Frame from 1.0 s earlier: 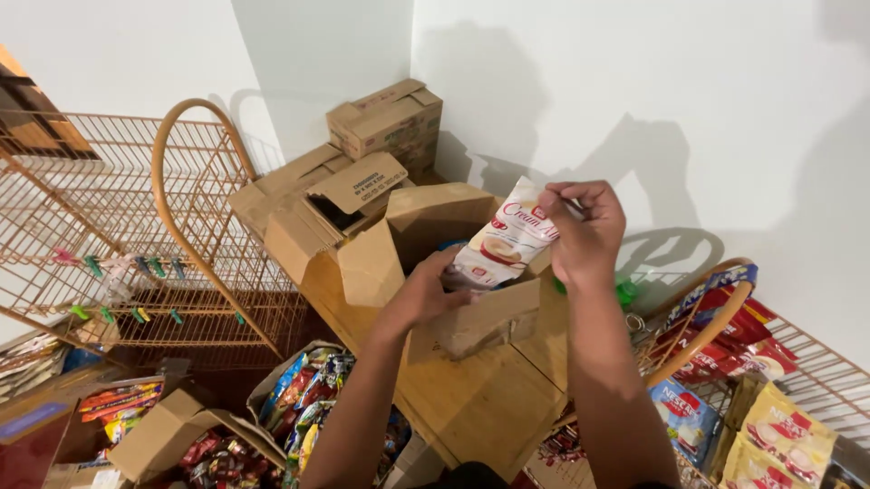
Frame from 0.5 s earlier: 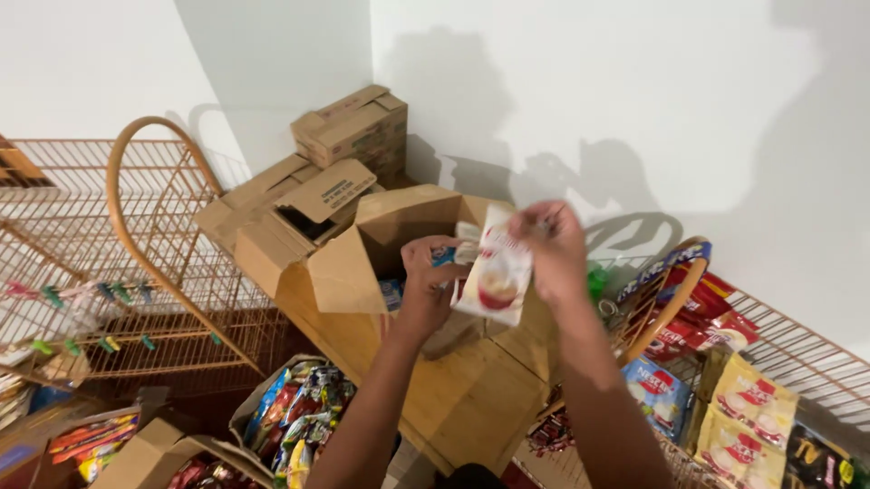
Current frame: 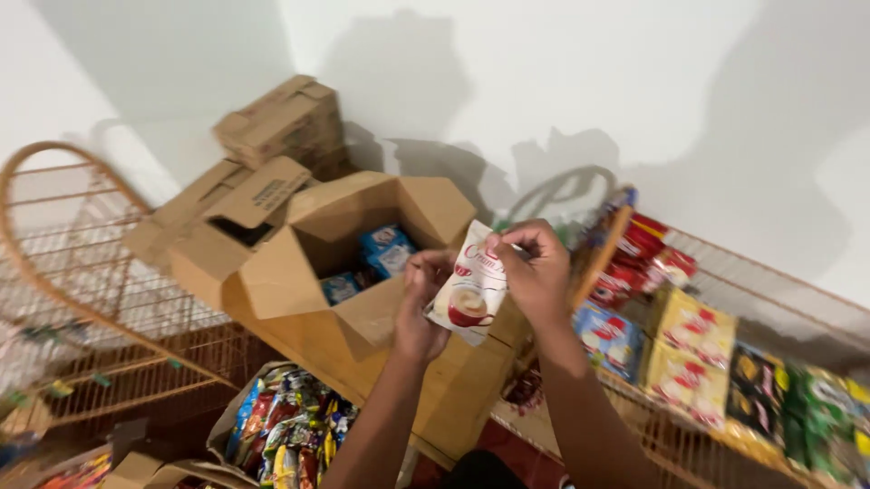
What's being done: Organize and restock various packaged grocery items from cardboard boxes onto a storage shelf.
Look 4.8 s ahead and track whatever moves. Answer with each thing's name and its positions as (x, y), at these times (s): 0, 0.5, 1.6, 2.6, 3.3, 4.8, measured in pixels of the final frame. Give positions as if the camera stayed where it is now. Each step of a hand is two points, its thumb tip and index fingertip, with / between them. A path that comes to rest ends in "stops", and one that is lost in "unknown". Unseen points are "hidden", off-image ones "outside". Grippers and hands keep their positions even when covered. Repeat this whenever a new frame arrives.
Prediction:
white creamer sachet pack: (470, 285) (677, 338) (869, 414) outside outside outside
left hand: (441, 279)/(440, 258) (641, 350)/(639, 311) (822, 437)/(812, 392) (845, 393)/(832, 361) (853, 379)/(832, 369) outside
right hand: (493, 240)/(505, 239) (683, 318)/(710, 297) (867, 398)/outside outside outside outside

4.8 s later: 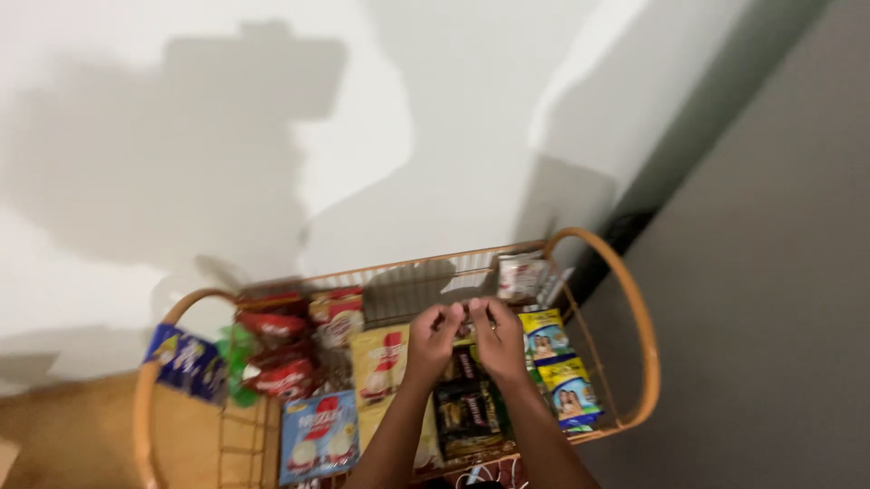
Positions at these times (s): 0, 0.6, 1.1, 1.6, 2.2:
left hand: (457, 308)/(462, 320) (169, 481)/outside outside outside outside
right hand: (473, 303)/(470, 305) (253, 427)/(254, 433) outside outside outside

